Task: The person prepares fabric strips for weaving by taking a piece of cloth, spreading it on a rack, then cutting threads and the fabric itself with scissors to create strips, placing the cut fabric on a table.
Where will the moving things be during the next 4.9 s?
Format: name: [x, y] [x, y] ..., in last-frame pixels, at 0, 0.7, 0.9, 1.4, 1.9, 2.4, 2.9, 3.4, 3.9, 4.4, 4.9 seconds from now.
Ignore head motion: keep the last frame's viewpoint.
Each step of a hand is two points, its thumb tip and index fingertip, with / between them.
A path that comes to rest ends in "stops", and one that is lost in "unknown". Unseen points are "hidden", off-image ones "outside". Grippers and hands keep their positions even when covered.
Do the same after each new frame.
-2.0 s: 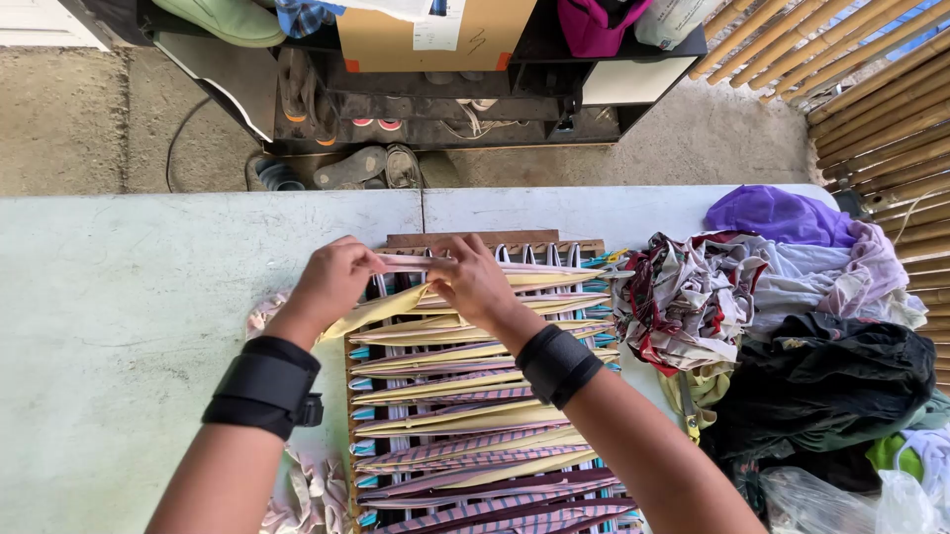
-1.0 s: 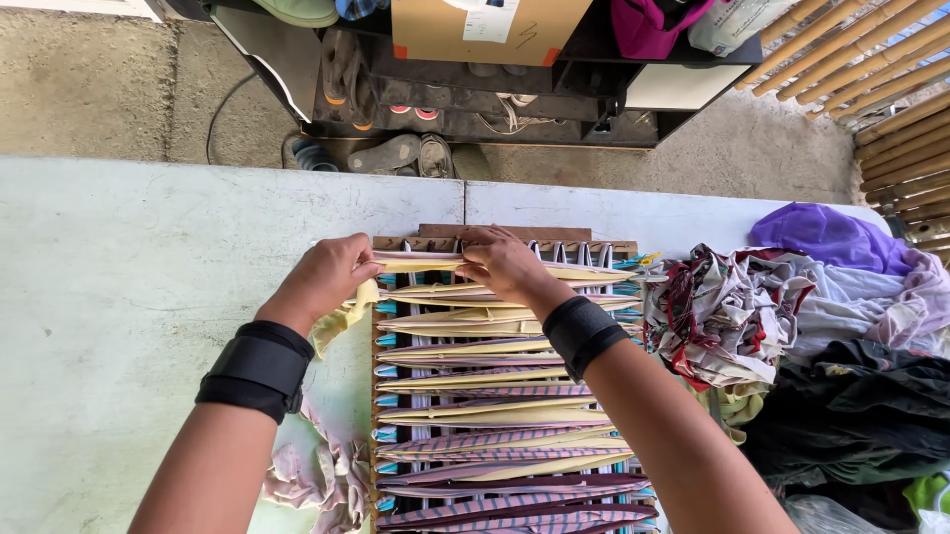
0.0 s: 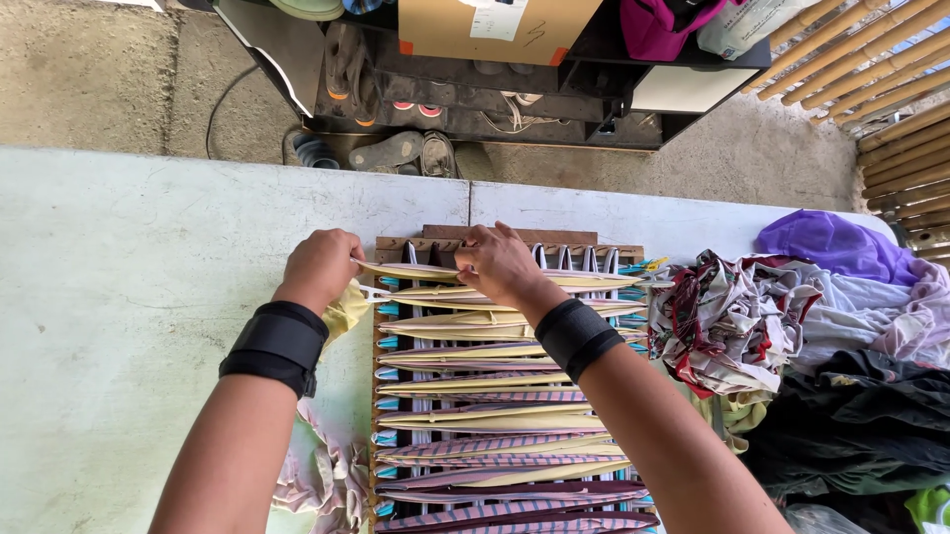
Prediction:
pale pink fabric strip: [327, 472] [336, 469] [337, 466] [335, 459] [338, 469] [336, 312] [332, 325] [334, 327] [418, 275] [414, 269] [415, 253]
long yellow weaving strip: [346, 309] [400, 268] [399, 268] [403, 269] [424, 273] [374, 254] [378, 242] [390, 268] [409, 256] [407, 277] [415, 241]
left hand: [360, 266]/[360, 262] [364, 220]/[366, 222] [379, 216]/[377, 217] [404, 230]/[408, 225] [409, 246]/[416, 249] [423, 294]/[420, 266] [456, 330]/[418, 260] [464, 334]/[418, 265] [400, 263]/[393, 267] [383, 230]/[386, 233] [392, 237]/[390, 238]
right hand: [459, 277]/[468, 272] [457, 279]/[464, 276] [458, 279]/[462, 274] [456, 279]/[461, 273] [454, 280]/[460, 273] [440, 256]/[446, 224] [403, 233]/[409, 228] [418, 237]/[419, 231] [411, 235]/[412, 234] [399, 222]/[401, 223] [408, 216]/[414, 211]

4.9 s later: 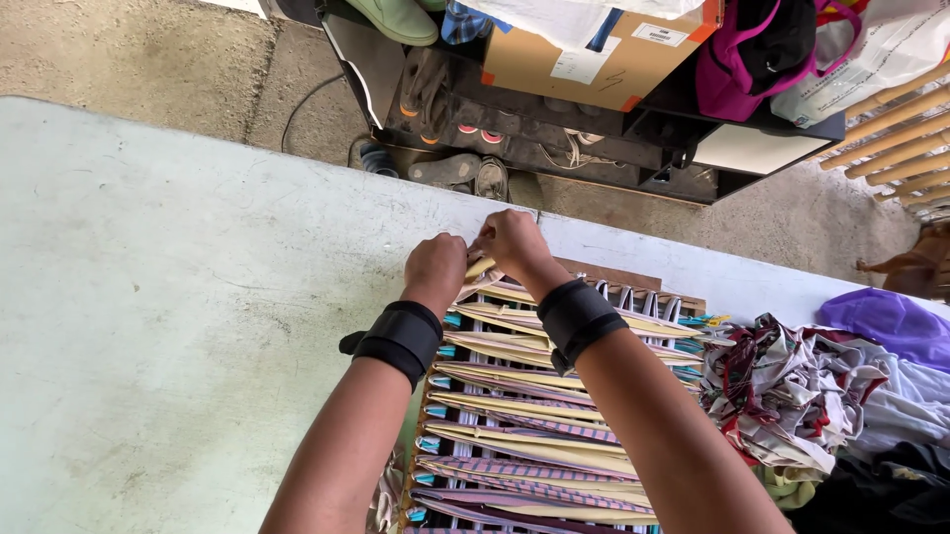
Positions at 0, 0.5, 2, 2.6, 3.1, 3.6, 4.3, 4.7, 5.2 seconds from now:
pale pink fabric strip: [478, 279] [474, 279] [383, 421] [376, 417] [417, 399] [414, 399] [446, 448] [407, 450] [431, 451]
long yellow weaving strip: [479, 267] [475, 267] [447, 361] [442, 365] [443, 364] [439, 367] [475, 325] [460, 301] [473, 309]
white clothespin: hidden hidden [442, 305] [445, 251] [471, 252] [483, 255] [484, 234] stops
left hand: [458, 260]/[455, 260] [460, 258]/[462, 257] [417, 311]/[429, 282] [430, 235]/[429, 238] [463, 221]/[457, 214] [480, 235]/[456, 215] [482, 358]/[471, 356] [472, 406]/[464, 404] [494, 472]/[491, 466]
right hand: [478, 243]/[484, 238] [475, 270]/[485, 270] [474, 315]/[472, 272] [472, 319]/[469, 273] [476, 322]/[470, 274] [472, 325]/[471, 274] [452, 469]/[451, 462] [496, 506]/[484, 484] [476, 385]/[473, 355]

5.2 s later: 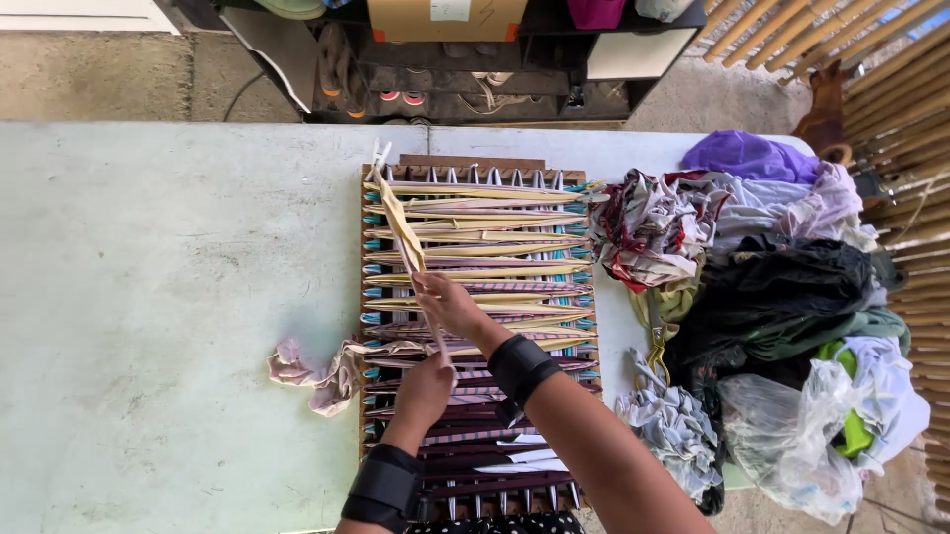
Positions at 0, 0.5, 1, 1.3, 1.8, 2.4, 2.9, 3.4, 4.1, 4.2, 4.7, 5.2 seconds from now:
wooden weaving loom with fabric strips: [479, 329] [479, 329] [473, 329] [469, 330] [480, 334] [478, 311] [478, 311] [478, 311] [478, 311] [478, 311] [466, 317] [424, 312]
pale pink fabric strip: [386, 352] [397, 336] [407, 353] [416, 326] stops
long yellow weaving strip: [404, 237] [427, 250] [375, 183] stops
bunch of yellow fabric strips: [665, 304] [665, 304] [665, 304] [665, 304] [665, 304] [665, 304] [647, 300] [642, 303] [648, 286] [626, 291] [643, 314] [643, 314]
left hand: [448, 366]/[447, 365] [388, 362]/[363, 352] [419, 384]/[395, 340] [400, 381]/[397, 341] [475, 321]/[462, 281] [475, 337]/[461, 289] [460, 342]/[448, 291] [456, 344]/[440, 296] [526, 316]/[517, 285] [555, 324]/[545, 300] [555, 418]/[569, 382] [527, 420]/[531, 362]
right hand: [418, 297]/[413, 277] [476, 359]/[465, 326] [584, 353]/[589, 329] [582, 352]/[581, 320] [495, 334]/[508, 288] [494, 337]/[497, 292] [644, 311]/[634, 289] [659, 284]/[673, 275] [661, 284]/[658, 270] [626, 299]/[626, 282] [574, 364]/[576, 346] [534, 359]/[531, 320]

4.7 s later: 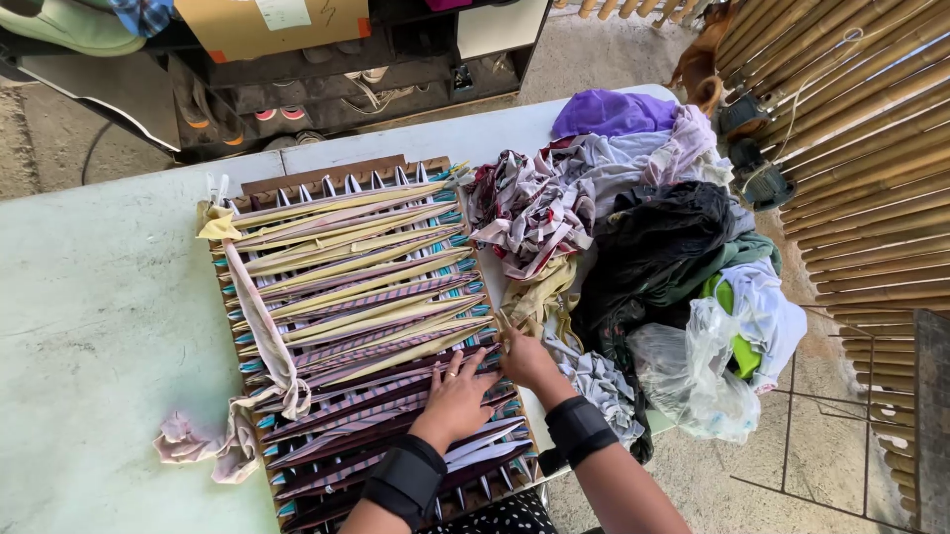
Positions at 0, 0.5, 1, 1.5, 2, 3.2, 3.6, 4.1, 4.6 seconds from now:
wooden weaving loom with fabric strips: [371, 338] [322, 345] [291, 366] [261, 378] stops
bunch of yellow fabric strips: [542, 297] [542, 297] [542, 297] [542, 297] [542, 297] [542, 297] [542, 297] [542, 297] [560, 282]
short yellow fabric strip: hidden hidden hidden [527, 308] [504, 326] [450, 337] [450, 366] [486, 344] [469, 365]
left hand: [490, 414]/[499, 375] [463, 424]/[458, 364] [423, 403]/[412, 379] [425, 390]/[415, 387] [486, 335]/[486, 326] [400, 352]/[406, 341] [443, 341]/[439, 342] [481, 340]/[477, 329] [470, 351]/[464, 350]
right hand: [505, 354]/[505, 335] [464, 359]/[455, 321] [462, 361]/[456, 330] [524, 339]/[519, 324] [528, 322]/[505, 298] [503, 317]/[498, 310] [483, 372]/[456, 360] [496, 336]/[489, 333] [518, 350]/[523, 318]

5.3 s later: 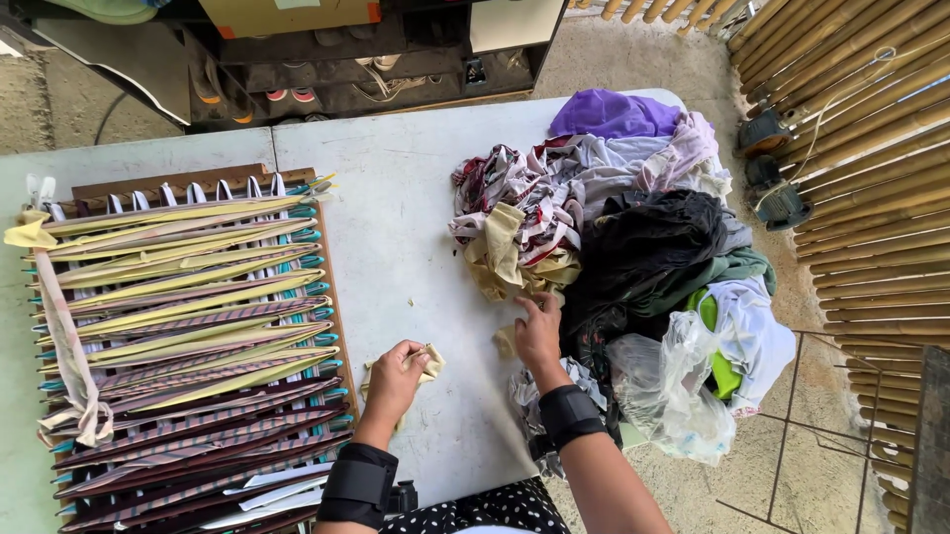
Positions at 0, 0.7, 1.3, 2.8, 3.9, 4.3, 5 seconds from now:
bunch of yellow fabric strips: [520, 260] [520, 260] [520, 260] [463, 294] [441, 296] [454, 293] [438, 303]
short yellow fabric strip: [425, 365] [417, 361] [415, 363] [388, 373] stops
bundle of red and white fabric strips: [517, 200] [517, 200] [517, 200] [517, 200] [487, 219] [502, 210] [500, 196]
left hand: [428, 354]/[424, 352] [412, 340]/[421, 337] [408, 348]/[412, 350] [463, 363]/[457, 314] [464, 327]/[454, 276] [442, 345]/[441, 330] [412, 352]/[403, 327]
right hand: [519, 323]/[518, 296] [459, 353]/[442, 346] [515, 334]/[523, 312] [473, 346]/[474, 345] [492, 262]/[502, 195] [536, 206]/[533, 190] [477, 280]/[453, 262]

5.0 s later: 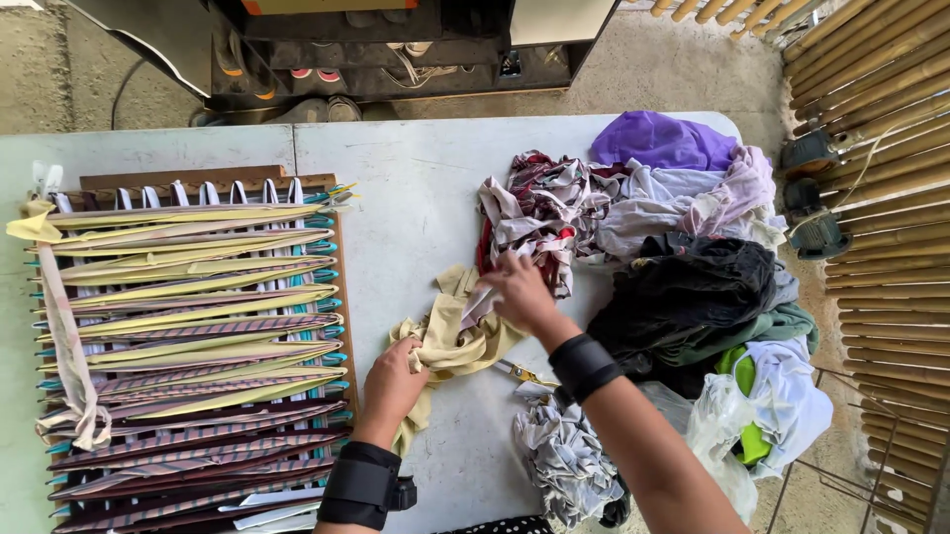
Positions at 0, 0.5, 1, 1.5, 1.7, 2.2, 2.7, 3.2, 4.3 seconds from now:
bunch of yellow fabric strips: [460, 329] [461, 321] [468, 319] [467, 312] [466, 313] [468, 308] [494, 326] [522, 309] [530, 320]
short yellow fabric strip: [416, 408] [409, 418] [420, 403] [422, 395] [422, 395] [386, 394] [391, 395] [416, 395] [470, 362]
gold-handled scissors: [527, 375] [527, 375] [507, 372] [514, 372] [514, 372] [566, 355] [520, 358] [547, 304] [516, 306]
left hand: [427, 370]/[420, 343] [409, 388]/[405, 371] [418, 356]/[408, 335] [427, 351]/[417, 328] [424, 350]/[416, 326] [436, 344]/[430, 319] [455, 365]/[439, 328] [420, 336]/[406, 319] [478, 378]/[464, 351]
right hand: [500, 300]/[478, 279] [585, 228]/[589, 220] [531, 378]/[531, 373] [544, 390]/[548, 382] [548, 389]/[550, 382] [607, 370]/[603, 361] [520, 364]/[516, 364] [542, 319]/[539, 317] [479, 347]/[494, 332]

